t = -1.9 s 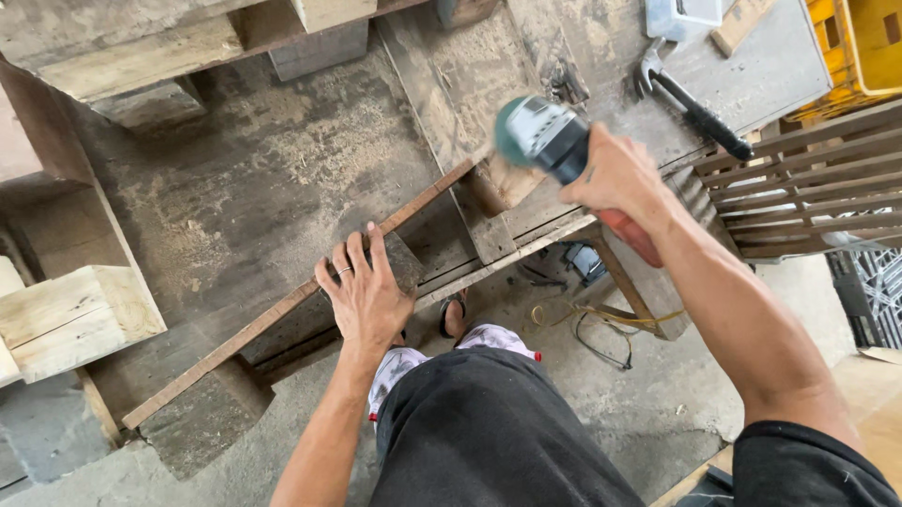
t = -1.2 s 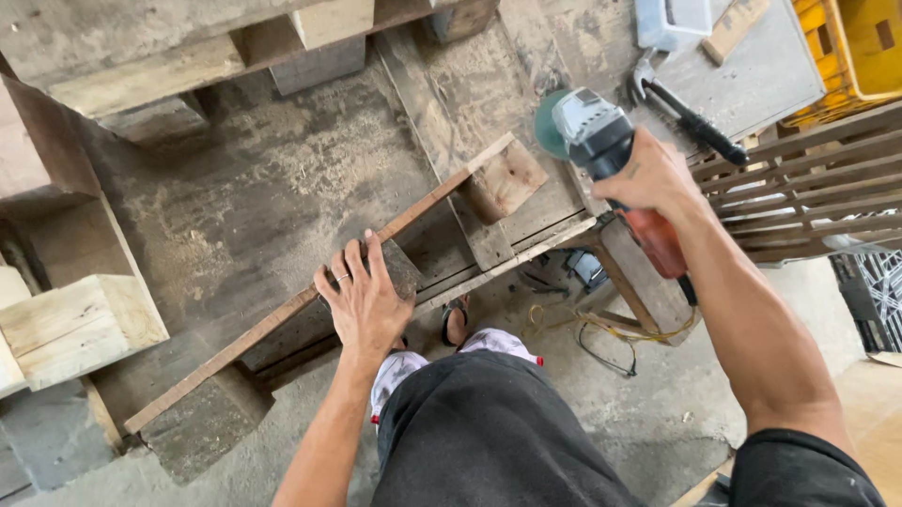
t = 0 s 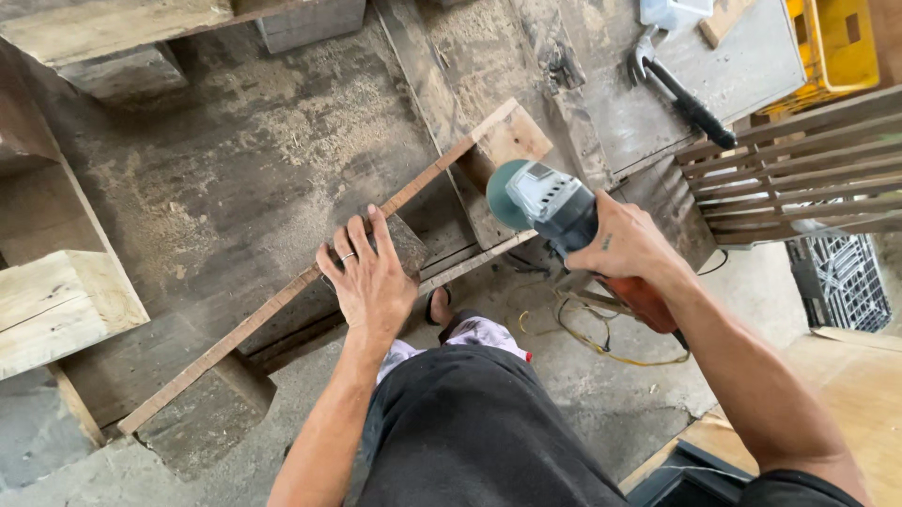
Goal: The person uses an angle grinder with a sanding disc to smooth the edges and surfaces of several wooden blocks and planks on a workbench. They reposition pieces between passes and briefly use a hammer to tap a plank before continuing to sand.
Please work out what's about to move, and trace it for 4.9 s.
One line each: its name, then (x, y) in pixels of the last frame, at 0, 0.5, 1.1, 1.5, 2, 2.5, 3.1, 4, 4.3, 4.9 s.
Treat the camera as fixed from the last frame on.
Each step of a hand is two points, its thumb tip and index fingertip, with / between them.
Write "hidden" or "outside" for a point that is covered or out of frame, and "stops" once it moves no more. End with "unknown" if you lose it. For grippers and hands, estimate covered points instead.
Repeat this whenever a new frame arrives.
angle grinder with sanding disc: (584, 237) (596, 311) (625, 292) (626, 237) (604, 169) (588, 170) (591, 153) (599, 191) (645, 214) (608, 277)
wooden plank with three blocks: (338, 265) (333, 255) (311, 245) (311, 245) (311, 245) (307, 248) (312, 245) (310, 246) (318, 248) (347, 264)
left hand: (400, 276)/(369, 209) (389, 287)/(347, 208) (594, 389)/(566, 306) (658, 320)/(618, 280) (410, 300)/(319, 227) (353, 289)/(311, 215) (351, 291)/(308, 218) (342, 291)/(302, 217) (353, 296)/(306, 221) (388, 308)/(360, 240)
right hand: (576, 262)/(595, 217) (579, 327)/(588, 288) (610, 311)/(616, 274) (618, 272)/(616, 231) (596, 201)/(598, 146) (588, 196)/(575, 144) (589, 190)/(585, 137) (607, 221)/(600, 167) (641, 245)/(651, 189) (600, 301)/(627, 265)

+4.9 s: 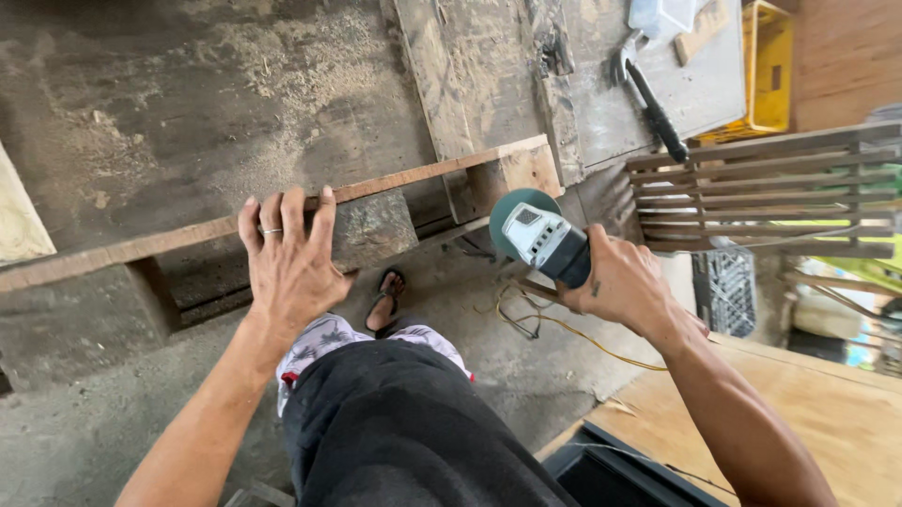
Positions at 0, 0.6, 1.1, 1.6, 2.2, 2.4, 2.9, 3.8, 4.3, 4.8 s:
angle grinder with sanding disc: (575, 265) (572, 226) (592, 245) (595, 202) (607, 303) (585, 281) (540, 278) (575, 231) (533, 184) (519, 193)
left hand: (348, 273)/(328, 194) (345, 267)/(343, 201) (356, 269)/(346, 203) (352, 264)/(346, 201) (370, 277)/(336, 204) (373, 269)/(322, 198) (308, 281)/(267, 186) (571, 337)/(551, 266) (578, 262)/(576, 237) (581, 268)/(578, 241)
right hand: (565, 287)/(594, 256) (575, 263)/(599, 220) (592, 280)/(616, 238) (585, 241)/(618, 202) (588, 335)/(614, 292) (564, 304)/(595, 264) (520, 295)/(550, 257) (559, 250)/(566, 211) (513, 201)/(557, 163) (507, 213)/(546, 168)

